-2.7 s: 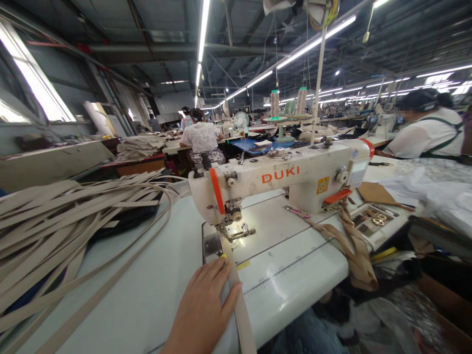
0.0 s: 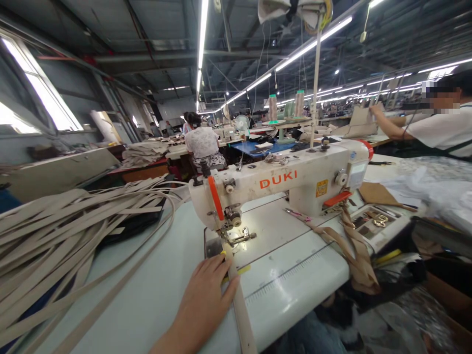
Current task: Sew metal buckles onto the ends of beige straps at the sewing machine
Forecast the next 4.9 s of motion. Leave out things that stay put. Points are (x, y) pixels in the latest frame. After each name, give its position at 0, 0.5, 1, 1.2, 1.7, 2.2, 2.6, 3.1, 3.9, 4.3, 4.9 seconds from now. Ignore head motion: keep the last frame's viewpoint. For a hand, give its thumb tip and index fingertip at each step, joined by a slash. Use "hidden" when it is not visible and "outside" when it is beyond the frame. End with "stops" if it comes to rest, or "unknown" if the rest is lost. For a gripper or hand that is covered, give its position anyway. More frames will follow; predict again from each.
long beige strap: (240, 307) (237, 293) (231, 264) (231, 260) (228, 251) (226, 246) stops
left hand: (234, 277)/(231, 262) (233, 270)/(232, 257) (233, 269)/(231, 257) (230, 268)/(230, 259) (224, 264)/(228, 258) (223, 258)/(227, 250) (224, 254)/(227, 247) (224, 251)/(228, 246) stops

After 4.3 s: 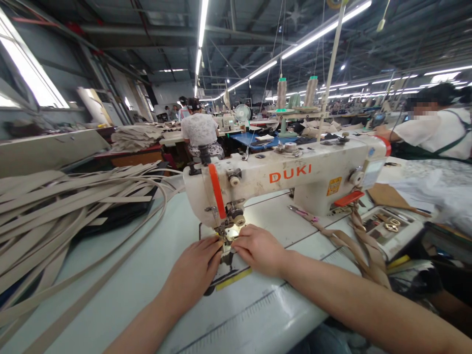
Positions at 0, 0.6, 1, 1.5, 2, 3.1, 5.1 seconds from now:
left hand: (220, 252)/(224, 244) (220, 250)/(224, 242) (211, 229)/(218, 233) (214, 250)/(215, 250) (220, 248)/(223, 250) (219, 244)/(222, 245) (226, 352)/(238, 334)

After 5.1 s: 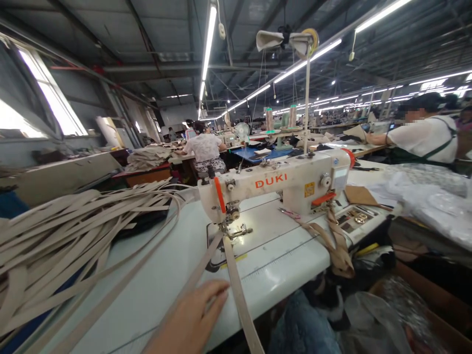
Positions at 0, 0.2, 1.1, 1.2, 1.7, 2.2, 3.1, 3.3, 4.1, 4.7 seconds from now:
long beige strap: hidden (240, 296) (189, 264) (176, 264) (182, 265) (183, 270) (182, 271) (183, 273) (191, 273) (214, 277)
left hand: (227, 297)/(235, 292) (232, 268)/(232, 255) (212, 243)/(215, 244) (202, 239)/(208, 243) (203, 242)/(206, 246) (204, 243)/(206, 247) (204, 242)/(207, 245) (205, 242)/(207, 246) (213, 246)/(214, 249) (224, 263)/(224, 256)

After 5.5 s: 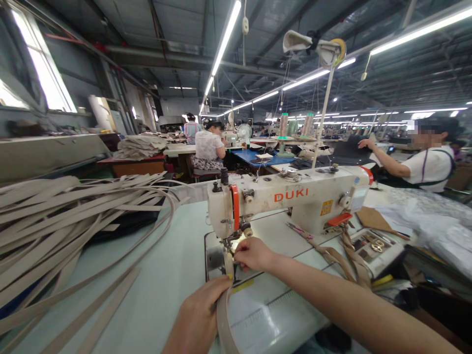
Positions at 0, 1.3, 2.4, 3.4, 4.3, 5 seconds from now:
long beige strap: (222, 313) (226, 313) (225, 309) (226, 316) (236, 306) (230, 296)
left hand: (229, 294)/(238, 286) (233, 296)/(236, 288) (229, 296)/(237, 289) (229, 296)/(237, 289) (223, 294)/(237, 288) (229, 265)/(234, 270)

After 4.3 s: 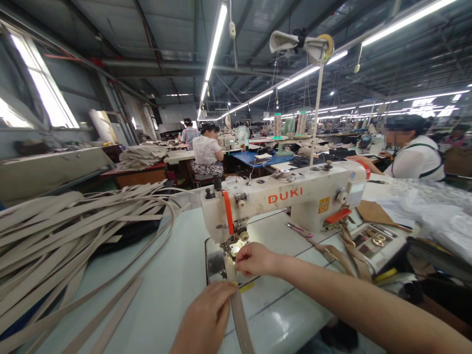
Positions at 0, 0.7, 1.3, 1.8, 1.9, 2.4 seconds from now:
long beige strap: (237, 310) (232, 299) (232, 297) (233, 307) (234, 312) (235, 312)
pink thread snips: (299, 230) (299, 230) (300, 225) (290, 230) (287, 230) (249, 259)
left hand: (224, 298)/(238, 292) (229, 269)/(235, 274) (226, 266)/(231, 269) (226, 264)/(230, 268) stops
right hand: (237, 271)/(238, 271) (239, 270)/(236, 272) (298, 235)/(296, 231) (296, 235)/(292, 235) (294, 236)/(288, 235) (250, 266)/(256, 265)

